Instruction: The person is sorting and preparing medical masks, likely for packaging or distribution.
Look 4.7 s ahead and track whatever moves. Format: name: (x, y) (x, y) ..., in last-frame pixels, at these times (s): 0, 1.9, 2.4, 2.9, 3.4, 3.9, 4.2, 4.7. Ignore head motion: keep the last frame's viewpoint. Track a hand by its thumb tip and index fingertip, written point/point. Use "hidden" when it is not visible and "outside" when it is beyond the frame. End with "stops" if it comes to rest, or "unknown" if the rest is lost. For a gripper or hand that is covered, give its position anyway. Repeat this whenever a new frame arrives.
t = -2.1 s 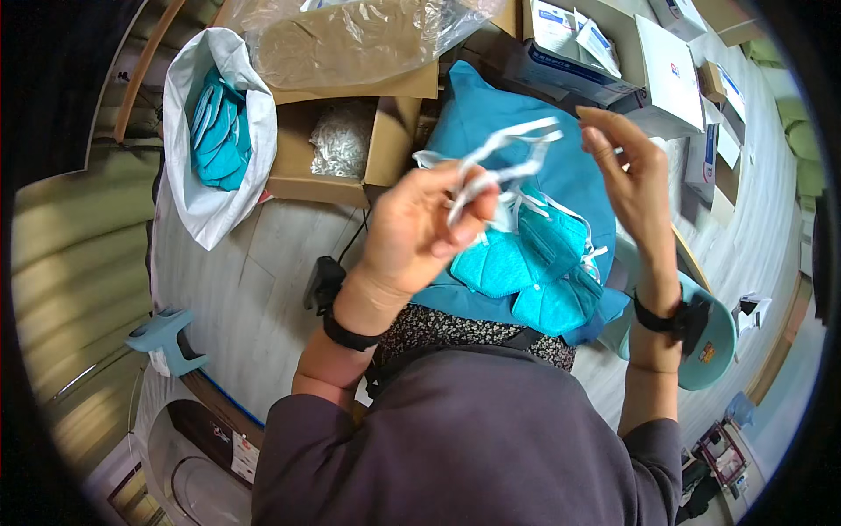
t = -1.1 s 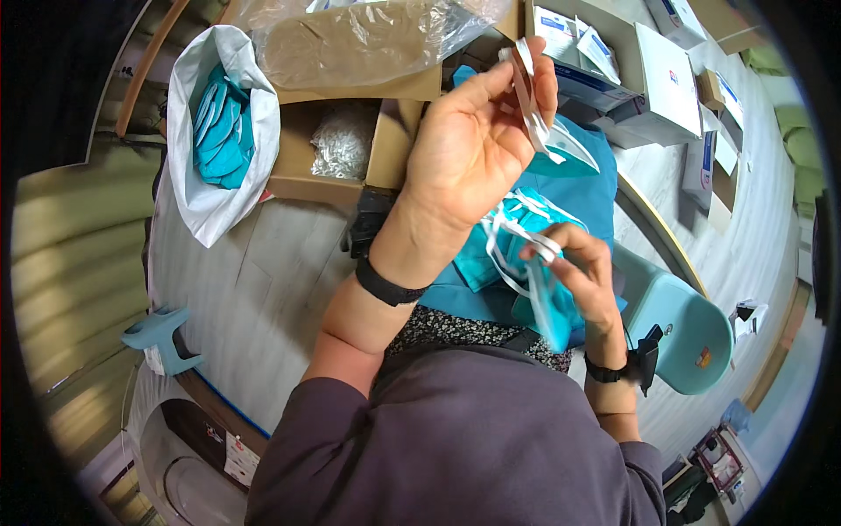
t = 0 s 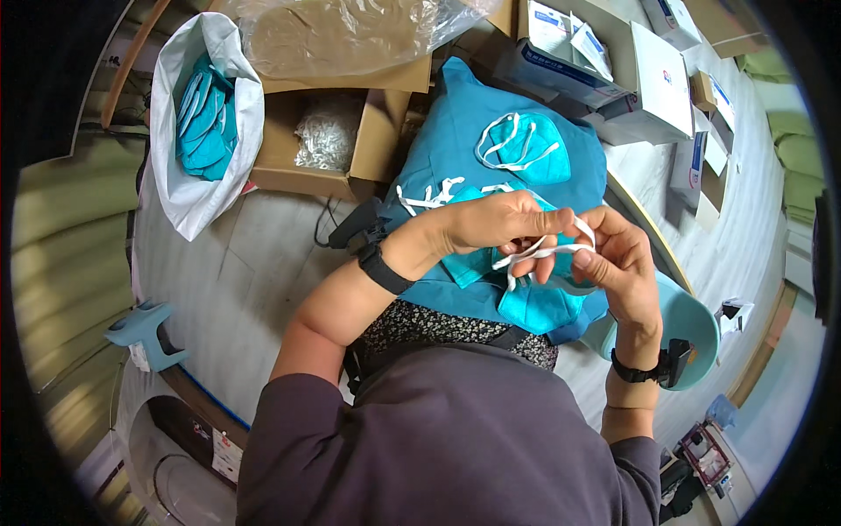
teal mask with white straps: (565, 267) (587, 173) (566, 157) (574, 159) stops
teal mask with white straps: hidden (526, 235) (526, 235) (516, 244) (521, 272) (585, 245) (579, 248) (549, 243)
left hand: (572, 213)/(540, 274) (520, 183)/(541, 185) (397, 136)/(422, 142) (426, 154)/(446, 161) (509, 164)/(515, 188) (536, 201)/(518, 218) (489, 119)/(493, 169) (535, 167)/(544, 212)
right hand: (577, 255)/(570, 237) (672, 156)/(645, 167) (569, 174)/(575, 165) (501, 219)/(521, 203) (522, 233)/(523, 228) (634, 213)/(629, 218) (647, 224)/(635, 223) (546, 206)/(543, 172)

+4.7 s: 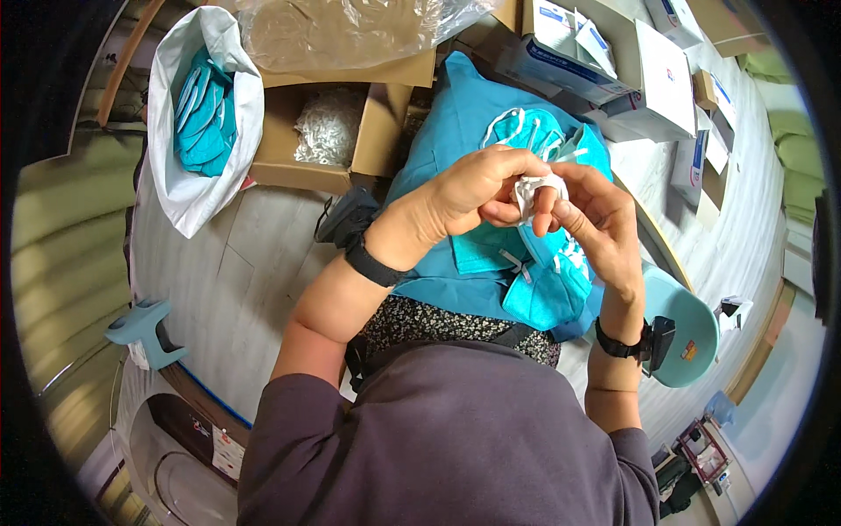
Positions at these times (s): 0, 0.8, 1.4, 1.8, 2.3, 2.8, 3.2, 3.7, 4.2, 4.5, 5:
teal mask with white straps: (562, 243) (560, 245) (560, 221) (579, 263) (579, 214) (579, 189) (583, 207) (566, 147) (588, 151) stops
teal mask with white straps: (486, 246) (486, 246) (486, 246) (486, 246) (486, 246) (486, 246) (486, 246) (486, 246) (487, 231) (545, 203) (661, 253)
left hand: (544, 164)/(552, 209) (574, 197)/(561, 241) (564, 243)/(544, 278) (532, 258)/(515, 291) (535, 200)/(560, 225) (554, 188)/(575, 210) (546, 177)/(560, 198) (386, 115)/(393, 120) (423, 128)/(420, 115) (487, 166)/(498, 154) (581, 246)/(601, 194)
right hand: (554, 203)/(551, 169) (573, 198)/(574, 201) (619, 182)/(643, 225) (641, 172)/(656, 207) (642, 183)/(666, 231) (652, 187)/(677, 234) (696, 175)/(701, 218) (549, 159)/(567, 127) (516, 220)/(529, 215) (587, 202)/(585, 195) (616, 206)/(610, 193)

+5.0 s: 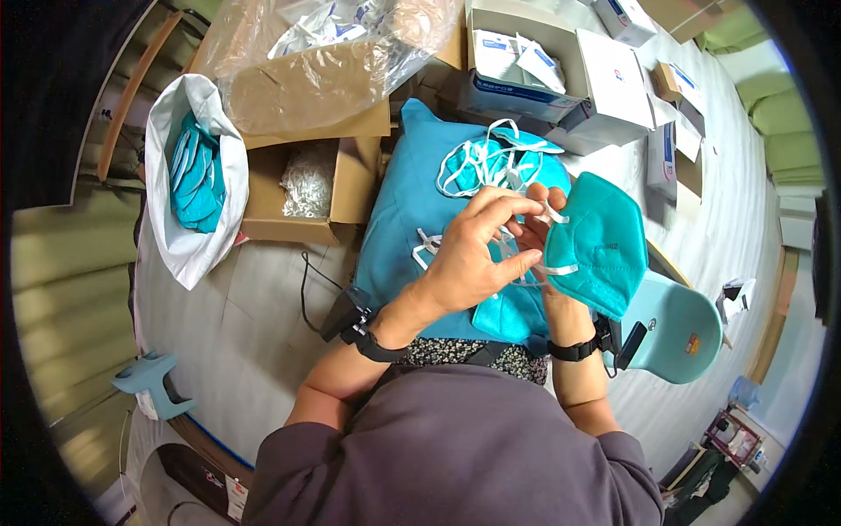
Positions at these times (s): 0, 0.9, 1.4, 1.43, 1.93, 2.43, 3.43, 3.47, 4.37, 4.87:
teal mask with white straps: (598, 243) (616, 223) (581, 248) (577, 242) (531, 246) (547, 248) (500, 195) (498, 194) (534, 187) (559, 227)
left hand: (531, 257)/(539, 204) (523, 291)/(513, 292) (496, 235)/(499, 279) (497, 236)/(503, 277) (516, 243)/(523, 273) (497, 279)/(483, 308) (475, 231)/(486, 254) (482, 226)/(494, 252) (455, 271)/(443, 291) (427, 308)/(419, 318)
right hand: (565, 213)/(558, 202) (592, 205)/(571, 196) (595, 205)/(579, 198) (595, 201)/(580, 186) (529, 233)/(525, 245) (559, 239)/(601, 259) (543, 182)/(582, 211) (537, 181)/(577, 210) (623, 126)/(644, 162) (670, 134)/(681, 166)

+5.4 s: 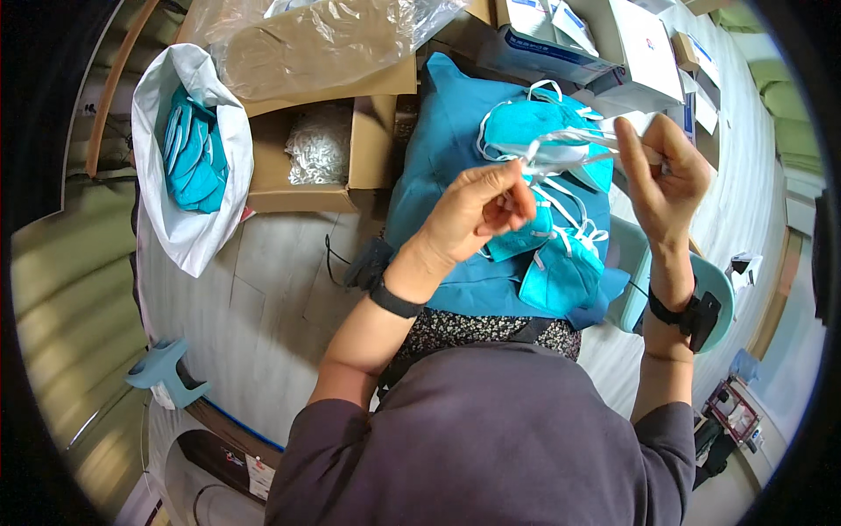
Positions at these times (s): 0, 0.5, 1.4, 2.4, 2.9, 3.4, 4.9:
teal mask with white straps: (539, 138) (574, 140) (584, 144) stops
teal mask with white straps: (561, 277) (561, 277) (630, 212) (648, 192) (710, 173) (681, 179) (660, 141)
left hand: (509, 162)/(516, 207) (450, 161)/(468, 149) (545, 206)/(551, 206) (605, 262)/(604, 257) (584, 267)/(551, 287) (510, 146)/(530, 151) (631, 200)/(619, 192)
right hand: (617, 125)/(649, 163) (554, 164)/(574, 154) (661, 218)/(644, 228) (685, 184)/(666, 185) (736, 182)/(726, 166) (720, 182)/(713, 170) (701, 143)/(689, 134)

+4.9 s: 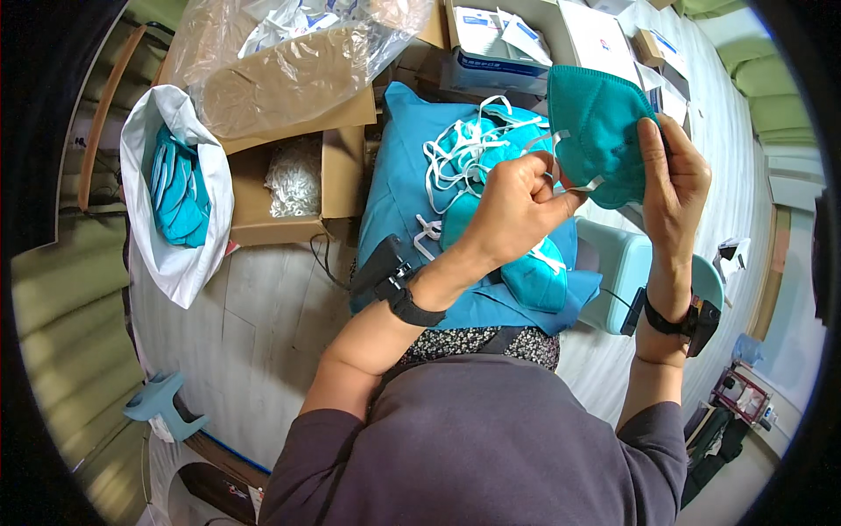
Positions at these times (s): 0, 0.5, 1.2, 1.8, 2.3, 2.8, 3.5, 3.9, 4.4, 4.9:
teal mask with white straps: (601, 134) (646, 137) (556, 231) (502, 210) (525, 189) (540, 221) (511, 187) (543, 145) (532, 150) (532, 150)
teal mask with white straps: (463, 224) (463, 224) (463, 224) (463, 224) (463, 224) (463, 224) (463, 224) (463, 224) (474, 229) (570, 145)
left hand: (582, 198)/(569, 192) (412, 230)/(434, 260) (378, 119)/(437, 73) (506, 189)/(516, 209) (526, 224)/(520, 251) (528, 275)/(515, 301) (503, 207)/(536, 235) (421, 178)/(444, 166) (406, 195)/(425, 191) (495, 179)/(495, 156)
right hand: (644, 127)/(633, 122) (663, 130)/(647, 137) (549, 184)/(557, 212) (523, 198)/(514, 161) (591, 165)/(577, 190) (646, 166)/(637, 181) (667, 128)/(637, 145) (493, 175)/(490, 149) (514, 251)/(502, 239) (604, 193)/(601, 177)

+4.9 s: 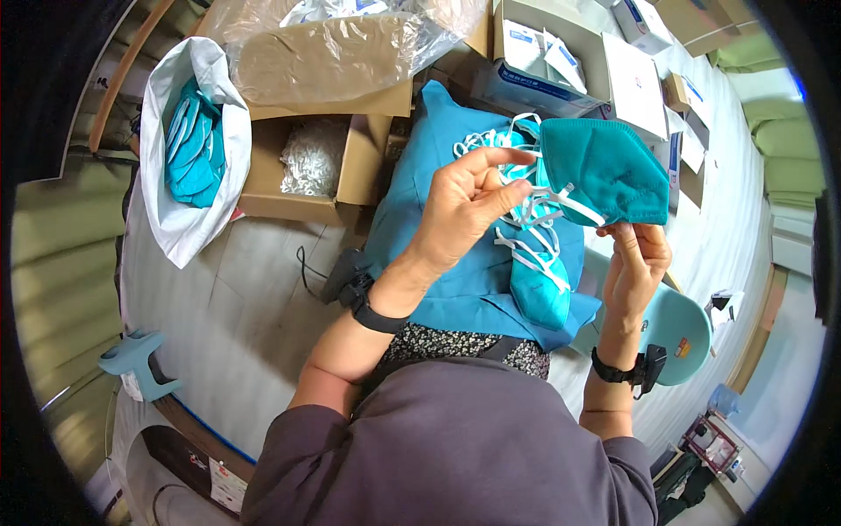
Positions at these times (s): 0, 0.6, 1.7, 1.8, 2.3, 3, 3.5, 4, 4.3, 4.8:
teal mask with white straps: (605, 171) (604, 155) (548, 214) (537, 228) (474, 174) (548, 242) (611, 230) (626, 238) (605, 209) (564, 239)
left hand: (528, 190)/(530, 169) (570, 205)/(553, 202) (452, 116)/(477, 76) (460, 108)/(482, 91) (562, 212)/(562, 246) (551, 263)/(532, 293) (528, 299)/(511, 324) (506, 314)/(491, 338) (520, 259)/(503, 286) (541, 208)/(559, 239)
right hand: (623, 222)/(622, 207) (617, 210)/(625, 194) (561, 228)/(567, 231) (544, 237)/(551, 231) (553, 219)/(542, 172) (634, 189)/(630, 199) (696, 193)/(689, 193) (721, 206)/(716, 204) (703, 181)/(694, 186) (634, 173)/(622, 185)

